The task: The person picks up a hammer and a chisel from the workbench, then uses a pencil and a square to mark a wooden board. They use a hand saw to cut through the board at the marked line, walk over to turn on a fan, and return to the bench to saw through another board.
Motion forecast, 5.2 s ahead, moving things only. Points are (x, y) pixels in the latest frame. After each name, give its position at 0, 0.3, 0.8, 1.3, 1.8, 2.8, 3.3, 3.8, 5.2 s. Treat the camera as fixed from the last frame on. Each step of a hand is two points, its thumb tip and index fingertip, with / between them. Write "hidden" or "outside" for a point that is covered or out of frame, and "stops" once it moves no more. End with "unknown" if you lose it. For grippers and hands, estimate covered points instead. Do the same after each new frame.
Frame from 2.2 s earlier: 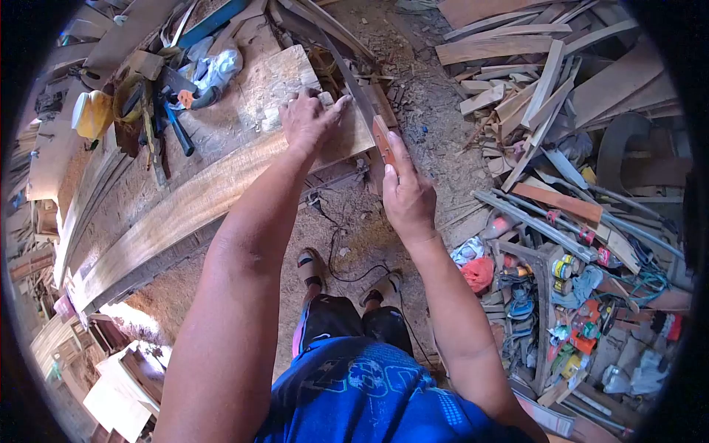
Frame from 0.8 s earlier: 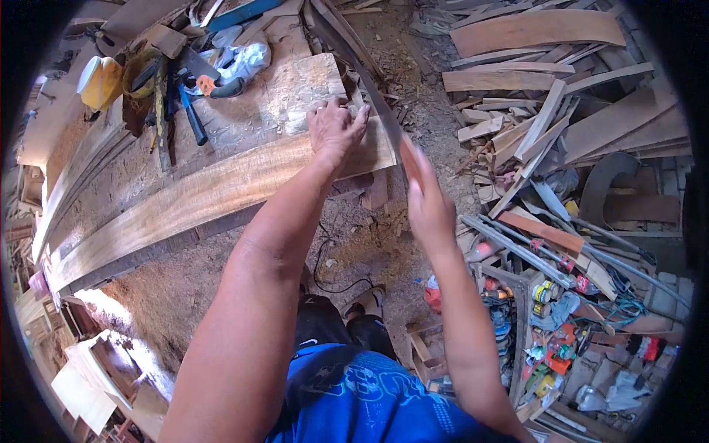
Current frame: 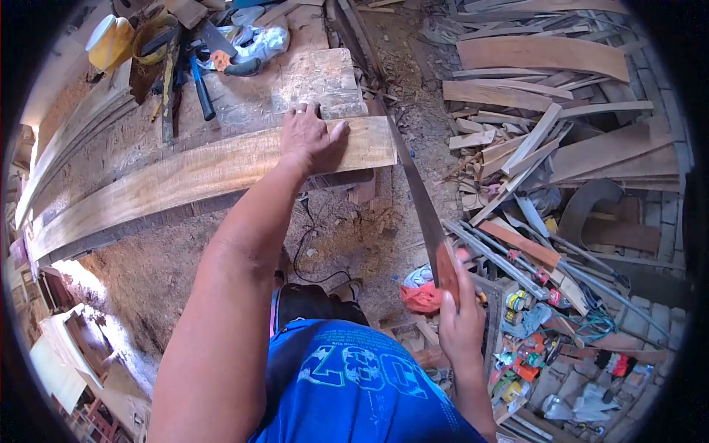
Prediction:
hand saw with reddish wooden handle: (424, 208) (380, 82) (419, 197) (413, 188) (384, 93) (417, 223) (409, 203) (393, 108) (410, 210)
right hand: (449, 283)/(459, 249) (405, 140)/(408, 109) (441, 265)/(449, 233) (433, 265)/(443, 233) (407, 155)/(412, 121) (429, 296)/(441, 268) (421, 285)/(432, 258) (407, 187)/(417, 155) (418, 282)/(429, 256)

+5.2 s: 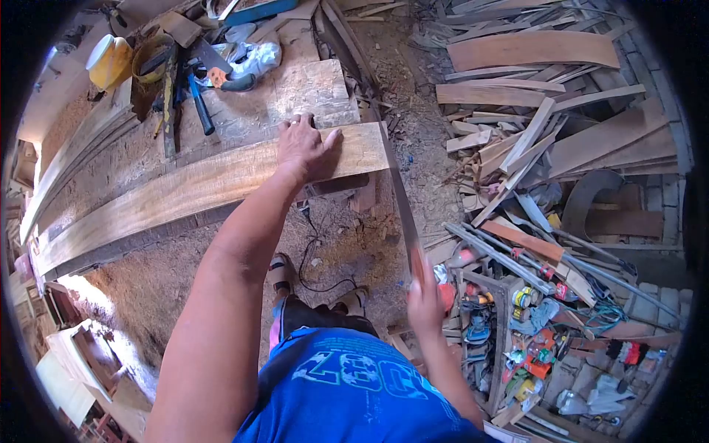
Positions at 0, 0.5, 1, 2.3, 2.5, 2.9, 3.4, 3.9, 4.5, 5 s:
hand saw with reddish wooden handle: (405, 210) (381, 115) (372, 90) (367, 84) (394, 150) (371, 93) (395, 149) (369, 87) (379, 109) (392, 141)
right hand: (418, 281)/(426, 254) (399, 184)/(404, 150) (395, 159)/(398, 126) (388, 134)/(387, 105) (415, 214)/(418, 179) (394, 142)/(393, 111) (416, 214)/(419, 180) (391, 136)/(390, 105) (398, 172)/(404, 141) (419, 235)/(437, 206)

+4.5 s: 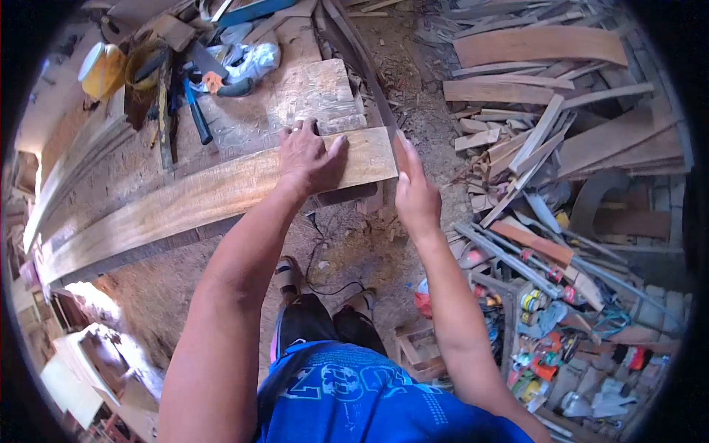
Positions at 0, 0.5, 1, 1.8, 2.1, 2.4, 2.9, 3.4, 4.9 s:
hand saw with reddish wooden handle: (385, 111) (400, 145) hidden hidden hidden (395, 99) (384, 124) (384, 110) (373, 97)
left hand: (345, 142)/(319, 141) (353, 144)/(325, 138) (508, 258)/(500, 232) (541, 346)/(550, 322) (537, 318)/(546, 296) (347, 149)/(340, 129) (344, 139)/(314, 128) (343, 142)/(315, 141) (341, 143)/(317, 141)
right hand: (408, 183)/(414, 149) (429, 249)/(449, 218) (360, 385)/(365, 380) (363, 329)/(370, 324) (356, 351)/(363, 347) (385, 345)/(389, 335) (402, 197)/(420, 162) (408, 186)/(416, 152) (400, 126)/(396, 105)

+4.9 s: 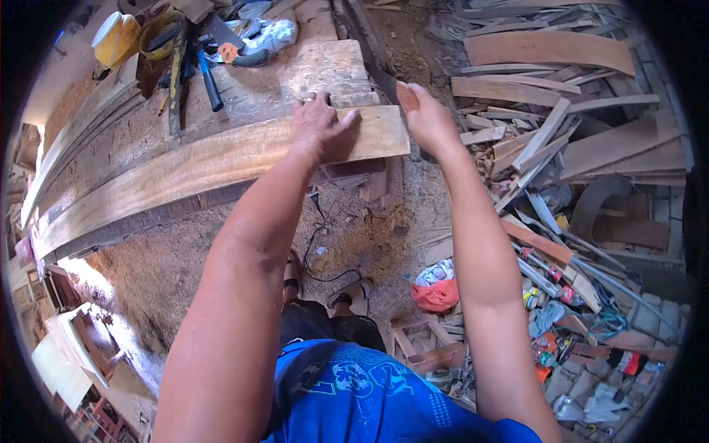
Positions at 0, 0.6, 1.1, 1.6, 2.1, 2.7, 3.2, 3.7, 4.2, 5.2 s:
hand saw with reddish wooden handle: (385, 80) (425, 182) (432, 213) (401, 106) (388, 77) (390, 77) (411, 146) (430, 227) (431, 185) (390, 95)
right hand: (414, 103)/(411, 83) (441, 239)/(449, 207) (454, 299)/(461, 264) (427, 174)/(430, 137) (413, 130)/(416, 96) (417, 140)/(419, 110) (427, 221)/(439, 190) (446, 300)/(454, 270) (453, 261)/(460, 224) (415, 119)/(411, 95)

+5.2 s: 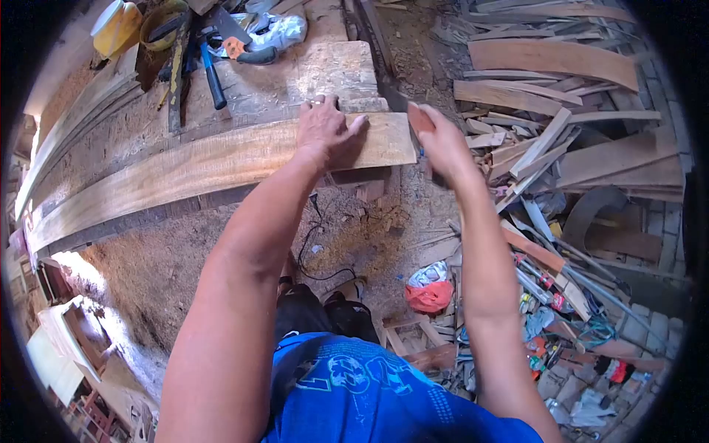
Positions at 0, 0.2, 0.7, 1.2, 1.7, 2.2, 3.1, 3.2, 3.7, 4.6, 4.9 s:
hand saw with reddish wooden handle: (397, 100) (417, 134) (397, 98) (422, 160) (439, 251) (428, 166) (441, 227) (420, 139) (455, 247) (401, 104) (438, 235)
right hand: (426, 131)/(423, 106) (444, 194)/(446, 158) (424, 142)/(425, 110) (442, 236)/(451, 203) (449, 324)/(461, 295) (437, 238)/(450, 205) (452, 291)/(463, 257) (439, 208)/(444, 175) (477, 322)/(486, 286) (425, 169)/(429, 140) (453, 308)/(464, 280)

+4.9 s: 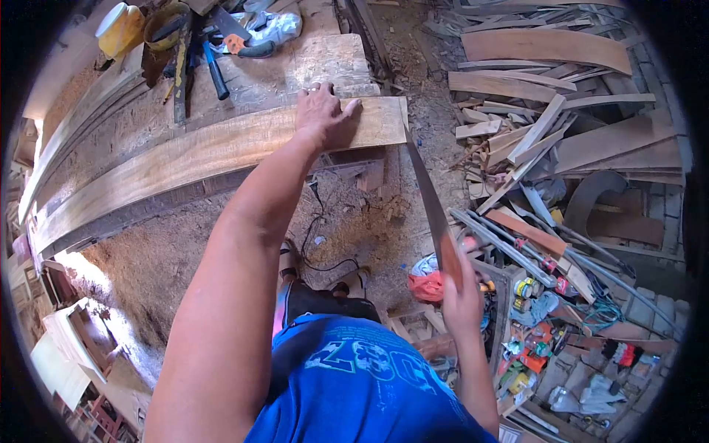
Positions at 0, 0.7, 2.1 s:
hand saw with reddish wooden handle: (432, 204) (436, 228) (441, 213)
right hand: (451, 276)/(461, 246) (452, 298)/(461, 266) (460, 267)/(466, 231)

